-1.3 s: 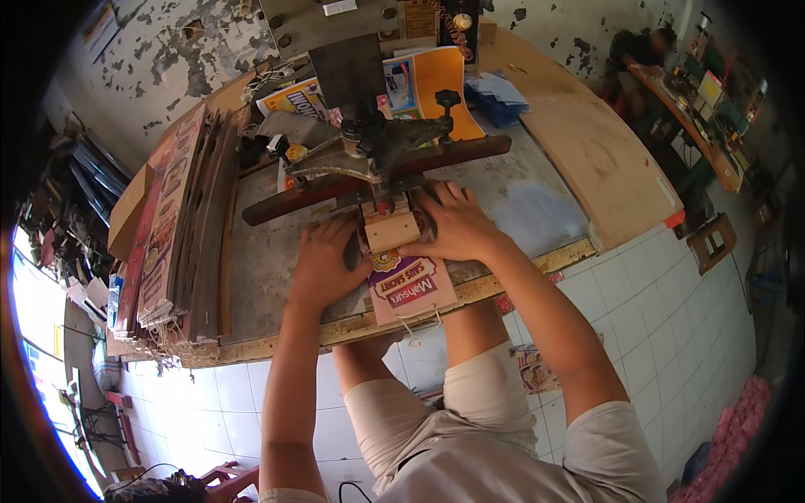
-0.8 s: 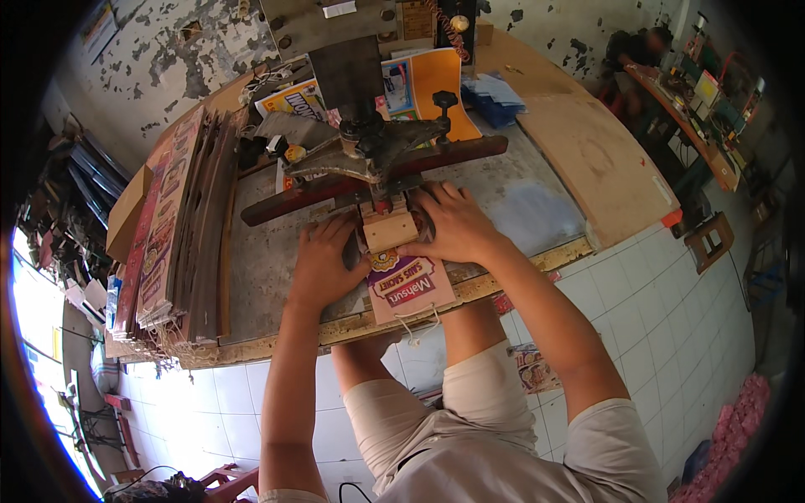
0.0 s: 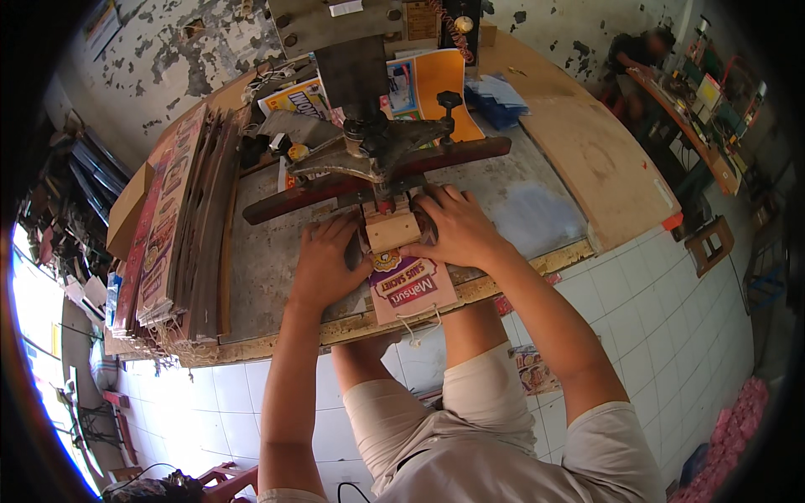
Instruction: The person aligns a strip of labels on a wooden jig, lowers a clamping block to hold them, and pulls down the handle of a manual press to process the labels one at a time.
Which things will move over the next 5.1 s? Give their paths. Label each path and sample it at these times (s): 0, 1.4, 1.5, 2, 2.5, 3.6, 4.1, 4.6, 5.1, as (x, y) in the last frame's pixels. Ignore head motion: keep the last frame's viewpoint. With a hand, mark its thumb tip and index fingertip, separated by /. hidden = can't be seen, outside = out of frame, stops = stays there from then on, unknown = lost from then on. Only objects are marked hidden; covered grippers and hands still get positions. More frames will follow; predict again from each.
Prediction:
wooden jig block: (391, 226) (392, 224) (391, 224) (397, 229) (489, 235) (554, 206) stops
printed Mahsuri label strip: (409, 279) (409, 276) (407, 276) (406, 280) (402, 253) stops
left hand: (368, 260)/(355, 220) (369, 258)/(356, 220) (364, 260)/(353, 223) (385, 297)/(377, 256) (349, 336)/(335, 312) (352, 342)/(327, 324) stops
right hand: (406, 255)/(420, 199) (407, 251)/(430, 205) (406, 252)/(424, 211) (413, 259)/(408, 226) (489, 287)/(504, 245) (484, 300)/(478, 273) stops

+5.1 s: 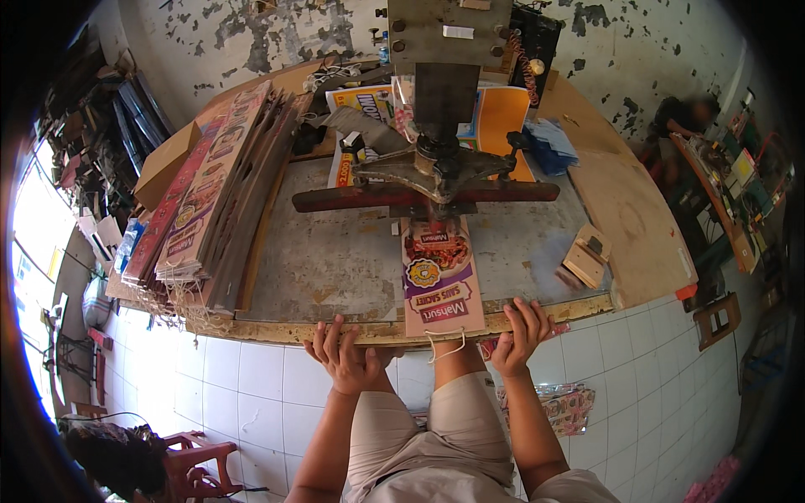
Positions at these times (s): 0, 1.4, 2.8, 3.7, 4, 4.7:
printed Mahsuri label strip: (440, 274) (437, 266) (437, 261) (499, 266) (525, 310) (669, 418)
left hand: (368, 347)/(351, 327) (374, 346)/(361, 328) (379, 341)/(367, 319) (376, 336)/(367, 314) (378, 336)/(369, 315) (371, 343)/(356, 323)
right hand: (506, 334)/(506, 307) (439, 332)/(451, 299) (440, 334)/(453, 289) (560, 339)/(551, 314) (612, 397)/(607, 380) (758, 392)/(758, 386)

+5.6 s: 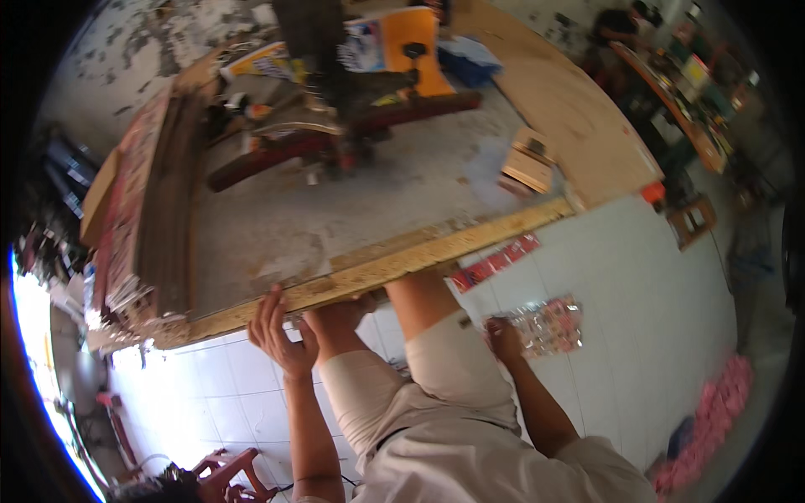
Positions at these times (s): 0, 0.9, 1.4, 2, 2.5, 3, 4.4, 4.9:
printed Mahsuri label strip: (136, 195) (138, 180) (134, 178) (133, 254) (304, 296) (490, 293) (409, 299) (409, 297)
left hand: (301, 312)/(283, 295) (133, 281)/(126, 265) (117, 275)/(116, 267) (249, 429)/(235, 431) (389, 496)/(392, 473) (320, 311)/(318, 285) (359, 255)/(339, 208) (360, 253)/(339, 207)
right hand: (492, 330)/(493, 326) (444, 274)/(451, 243) (442, 272)/(449, 241) (361, 314)/(322, 325) (377, 349)/(351, 286) (549, 359)/(530, 304) (407, 214)/(407, 184) (407, 212)/(407, 182)

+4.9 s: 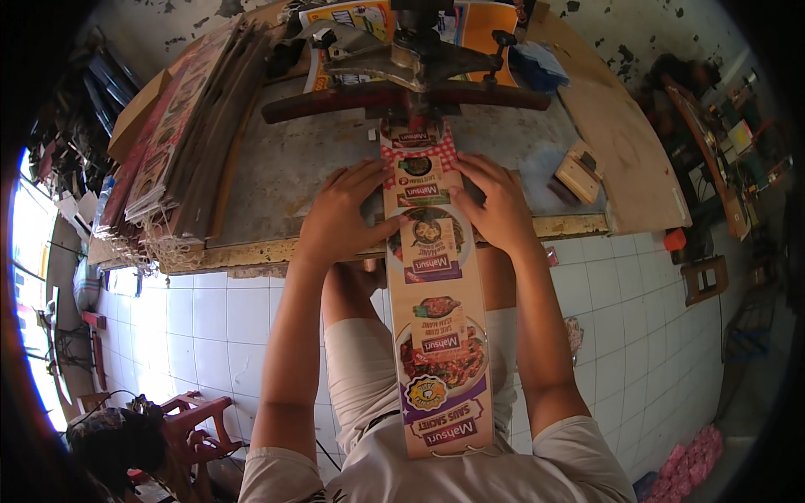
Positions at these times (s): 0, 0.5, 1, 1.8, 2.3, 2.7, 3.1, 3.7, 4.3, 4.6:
wooden jig block: (580, 172) (580, 172) (580, 172) (580, 172) (579, 171) (444, 205) (433, 216) stops
left hand: (399, 220)/(388, 170) (398, 221)/(389, 169) (399, 221)/(388, 170) (398, 221)/(387, 170) (400, 221)/(388, 174) (391, 211)/(385, 176) (387, 206)/(387, 175) (386, 206)/(385, 176) unknown
right hand: (453, 192)/(458, 164) (453, 192)/(459, 164) (453, 191)/(459, 164) (473, 185)/(480, 161) (576, 193)/(588, 172) (457, 256)/(457, 223) (536, 202)/(547, 177) (538, 203)/(548, 185) (543, 199)/(549, 186) (548, 188)/(553, 180)

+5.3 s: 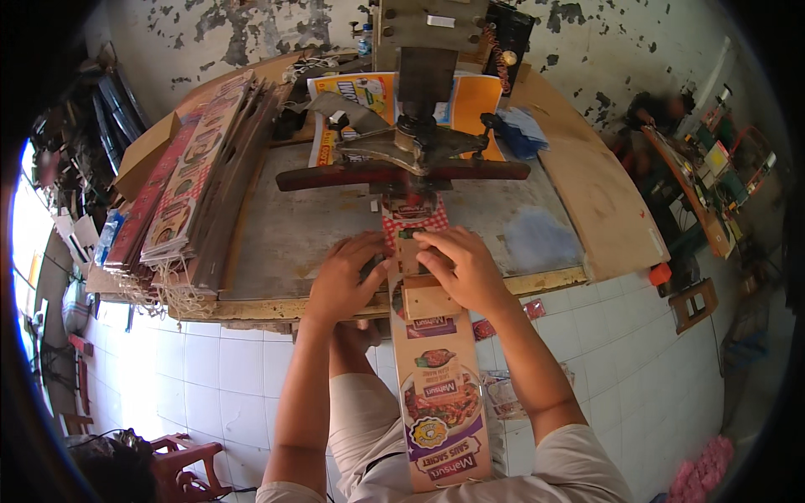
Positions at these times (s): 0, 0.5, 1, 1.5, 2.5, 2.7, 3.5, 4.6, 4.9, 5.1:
left hand: (386, 264)/(385, 249) (389, 249)/(386, 253) (378, 252)/(378, 253) (374, 253)/(370, 254) (377, 270)/(368, 268) (382, 276)/(371, 244) (398, 282)/(403, 265) stops
right hand: (428, 254)/(423, 232) (465, 228)/(460, 211) (452, 240)/(455, 220) (457, 244)/(462, 213) (460, 262)/(455, 236) (457, 263)/(454, 237) (450, 278)/(445, 258) stops

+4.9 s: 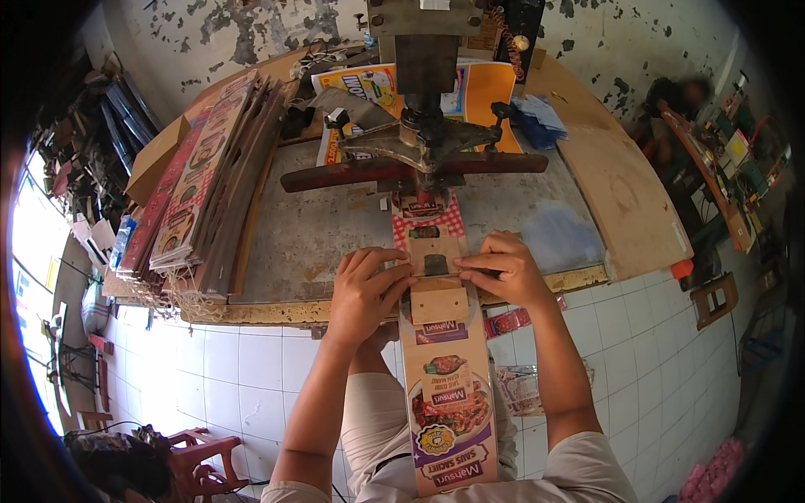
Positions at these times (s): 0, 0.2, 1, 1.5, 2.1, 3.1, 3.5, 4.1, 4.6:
wooden jig block: (436, 282) (437, 281) (438, 282) (465, 267) (442, 272) (425, 213) stops
left hand: (409, 283)/(411, 268) (410, 282)/(410, 268) (382, 276)/(378, 256) (405, 301)/(401, 264) stops
right hand: (463, 280)/(457, 263) (463, 280)/(458, 262) (446, 334)/(444, 308) (469, 317)/(474, 292) (458, 317)/(456, 291) (437, 241)/(434, 222) (436, 243)/(433, 223) (435, 240)/(434, 221) (459, 227)/(457, 210)

